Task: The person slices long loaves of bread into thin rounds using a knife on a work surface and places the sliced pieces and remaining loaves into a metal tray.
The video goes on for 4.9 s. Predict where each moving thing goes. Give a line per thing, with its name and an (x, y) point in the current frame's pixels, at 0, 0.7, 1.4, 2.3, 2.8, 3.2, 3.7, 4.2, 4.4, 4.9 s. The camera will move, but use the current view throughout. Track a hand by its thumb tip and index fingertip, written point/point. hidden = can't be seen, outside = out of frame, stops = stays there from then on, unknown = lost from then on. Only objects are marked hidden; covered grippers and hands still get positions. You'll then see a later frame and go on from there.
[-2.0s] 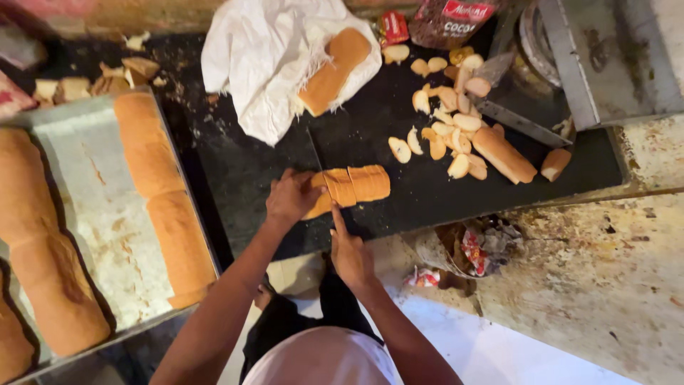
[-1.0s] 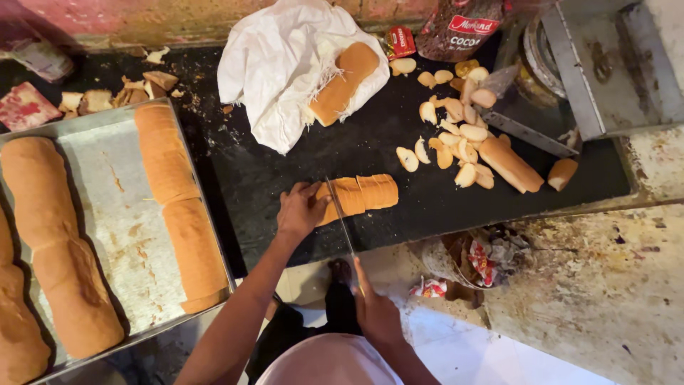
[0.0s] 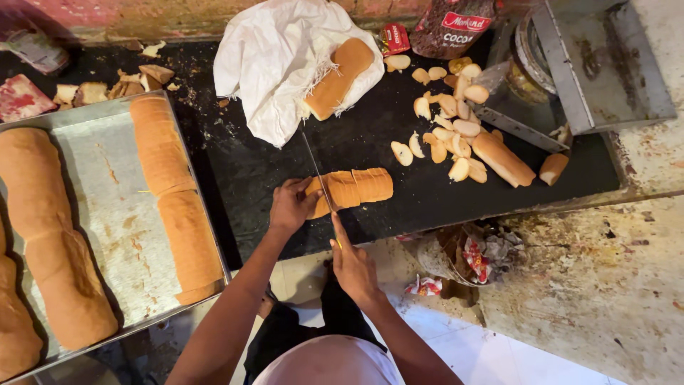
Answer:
long knife with yellow and blue handle: (324, 188) (335, 233) (320, 192) (321, 189) (316, 193) (316, 204) (313, 196) (321, 222) (314, 208) (317, 200)
left hand: (320, 194)/(310, 180) (320, 197)/(309, 181) (316, 201)/(307, 185) (311, 199)/(304, 186) (311, 201)/(304, 188) (310, 207)/(303, 192) (308, 203)/(303, 190) stops
right hand: (332, 245)/(338, 212) (344, 282)/(349, 251) (329, 248)/(333, 217) (327, 248)/(332, 219) (325, 254)/(330, 224) (324, 258)/(327, 230) (318, 250)/(324, 219) (326, 277)/(331, 247) (319, 260)/(323, 231) (321, 256)/(327, 226)

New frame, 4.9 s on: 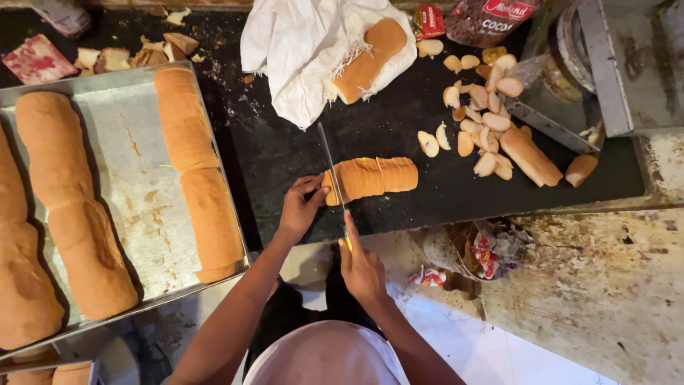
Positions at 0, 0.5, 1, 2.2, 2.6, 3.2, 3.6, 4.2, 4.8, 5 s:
long knife with yellow and blue handle: (338, 186) (330, 181) (334, 212) (438, 110) (438, 110) (438, 110) (438, 110) (436, 119) (483, 157) (488, 129)
partly sliced bread loaf: (370, 178) (370, 177) (370, 177) (312, 170) (160, 241) (142, 233) (163, 228) (190, 241) stops
golden bread loaf: (369, 60) (369, 60) (369, 60) (369, 60) (369, 60) (369, 60) (369, 60) (369, 60) (404, 35) (331, 106)
left hand: (324, 189)/(323, 176) (323, 189)/(325, 179) (320, 187)/(320, 176) (310, 210)/(277, 178) (196, 266)/(148, 263) (186, 281)/(159, 249) (195, 288)/(197, 254) (372, 135)/(379, 112) (401, 60)/(390, 10) (351, 125)/(304, 82)
right hand: (341, 244)/(350, 214) (333, 241)/(341, 209) (342, 268)/(347, 238) (338, 176)/(318, 143) (170, 202)/(132, 205) (176, 198)/(148, 173) (375, 159)/(370, 150) (475, 154)/(475, 133) (501, 198)/(519, 189) (415, 128)/(436, 93)

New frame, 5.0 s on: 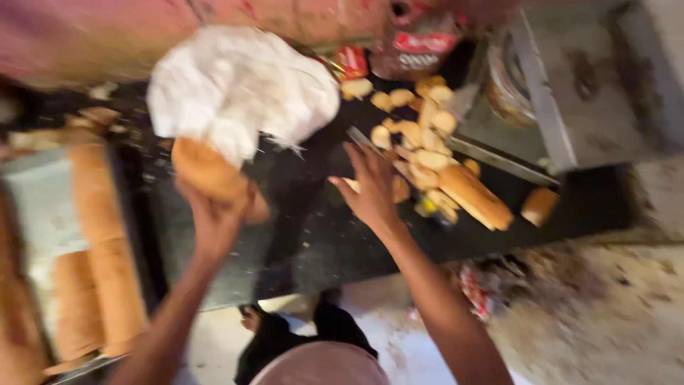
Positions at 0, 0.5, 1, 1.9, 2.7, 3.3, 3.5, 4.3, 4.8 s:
long knife with yellow and blue handle: (395, 171) (395, 171) (395, 171) (433, 190) (324, 262) (320, 245) (330, 293) (318, 251) (320, 261)
golden bread loaf: (217, 180) (219, 315) (249, 241) (261, 240) (278, 266) (274, 263) (277, 260) stops
white cloth sack: (240, 88) (247, 94) outside (553, 236) stops
left hand: (251, 191)/(186, 161) (240, 288)/(189, 274) (256, 234)/(216, 233) (282, 260)/(275, 214) (321, 253)/(314, 236) (319, 248)/(312, 234) (318, 244)/(311, 228) stops
right hand: (333, 181)/(350, 144) (286, 173)/(283, 136) outside (425, 199)/(435, 174) (332, 312)/(335, 285) (327, 297)/(330, 270) (337, 337)/(341, 308) (329, 299)/(333, 269) (330, 307)/(334, 279)

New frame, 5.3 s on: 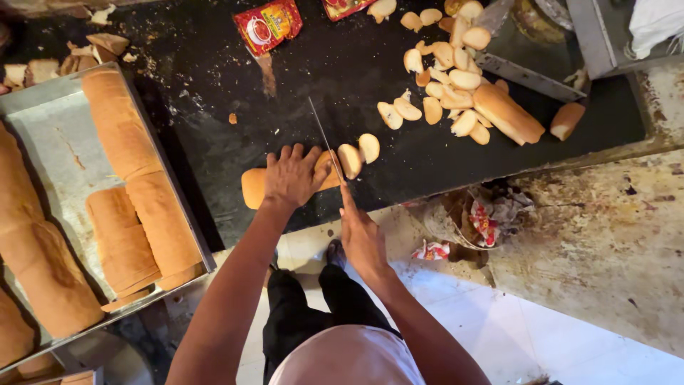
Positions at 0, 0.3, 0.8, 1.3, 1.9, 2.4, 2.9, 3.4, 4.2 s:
long knife with yellow and blue handle: (335, 160) (334, 167) (347, 207) (326, 161) (333, 180) (340, 179) (328, 170) (340, 208) (341, 214)
right hand: (344, 216)/(349, 184) (346, 224)/(348, 193) (354, 254)/(355, 226) (332, 215)/(337, 183) (343, 233)/(343, 203) (345, 235)/(352, 203) (339, 224)/(342, 192) (350, 259)/(351, 227) (348, 260)/(350, 227)

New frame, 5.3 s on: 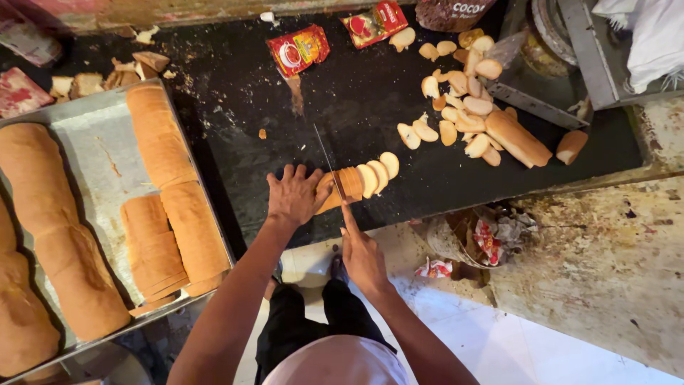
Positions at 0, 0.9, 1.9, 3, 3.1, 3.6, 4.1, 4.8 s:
long knife with yellow and blue handle: (337, 182) (328, 174) (351, 217) (359, 208) (346, 181) (346, 174) (353, 210) (335, 166)
golden bread loaf: (317, 191) (317, 188) (321, 183) (333, 177) stops
left hand: (329, 185)/(317, 175) (324, 186)/(313, 173) (330, 182)/(319, 170) (335, 172)/(325, 164) (336, 174)/(326, 165) (335, 176)/(323, 165) (331, 175)/(321, 164) (329, 177)/(320, 166)
right hand: (344, 236)/(349, 203) (335, 226)/(341, 194) (361, 271)/(366, 242) (365, 250)/(369, 219) (353, 231)/(360, 201) (353, 230)/(361, 198) (363, 258)/(367, 227) (339, 221)/(348, 188)

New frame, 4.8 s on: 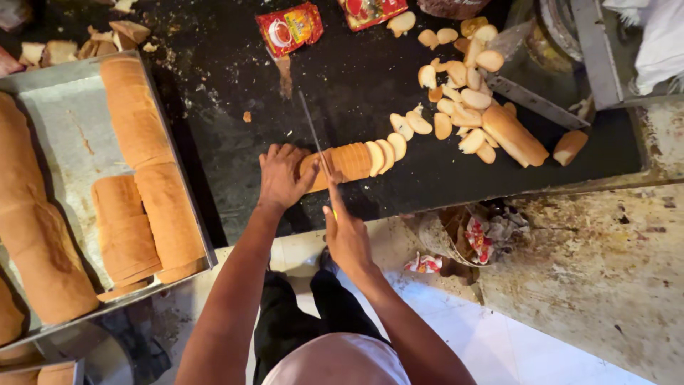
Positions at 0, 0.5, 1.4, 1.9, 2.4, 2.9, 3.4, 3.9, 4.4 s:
long knife with yellow and blue handle: (323, 156) (332, 199) (317, 164) (327, 201) (317, 163) (322, 183) (317, 163) (312, 166) (312, 181)
left hand: (316, 168)/(308, 156) (314, 164)/(304, 155) (311, 166)/(302, 158) (309, 164)/(301, 151) (312, 166)/(299, 151) (310, 166)/(300, 154) (310, 168)/(302, 151) (309, 170)/(296, 148) (307, 171)/(292, 147)
right hand: (325, 213)/(335, 180) (336, 250)/(344, 219) (321, 221)/(330, 187) (332, 251)/(338, 220) (316, 216)/(328, 181) (324, 236)/(332, 204) (321, 225)/(331, 194) (314, 221)/(323, 187) (313, 229)/(321, 199)

